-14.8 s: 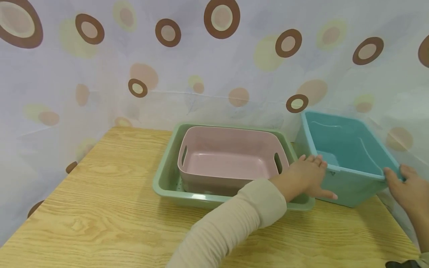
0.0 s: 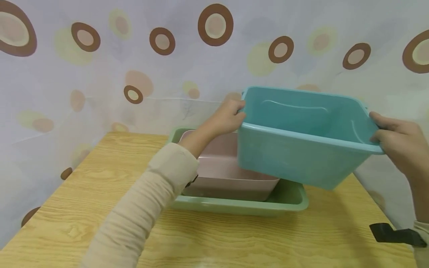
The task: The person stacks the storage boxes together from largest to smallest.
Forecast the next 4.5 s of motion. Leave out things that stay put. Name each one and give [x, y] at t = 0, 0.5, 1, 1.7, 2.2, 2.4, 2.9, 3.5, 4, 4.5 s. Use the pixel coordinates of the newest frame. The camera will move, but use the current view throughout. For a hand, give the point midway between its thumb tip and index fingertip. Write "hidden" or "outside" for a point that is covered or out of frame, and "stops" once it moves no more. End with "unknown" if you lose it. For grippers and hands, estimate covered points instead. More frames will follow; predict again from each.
blue plastic storage box: [306, 136] [287, 132] [272, 131] [255, 129] [245, 131] [243, 132] [241, 139] [235, 145] [233, 147] [230, 150]
left hand: [243, 114] [233, 111] [221, 110] [203, 104] [197, 110] [195, 109] [194, 117] [192, 130] [192, 135] [189, 141]

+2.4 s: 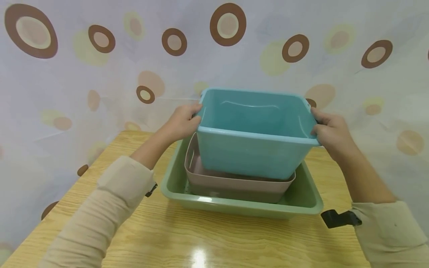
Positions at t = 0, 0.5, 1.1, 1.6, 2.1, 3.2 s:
blue plastic storage box: [255, 133] [253, 140] [246, 146] [244, 148] [241, 151] [241, 152]
left hand: [207, 109] [205, 118] [204, 130] [203, 135] [200, 141] [200, 144]
right hand: [314, 118] [308, 127] [300, 137] [296, 142] [290, 146] [290, 147]

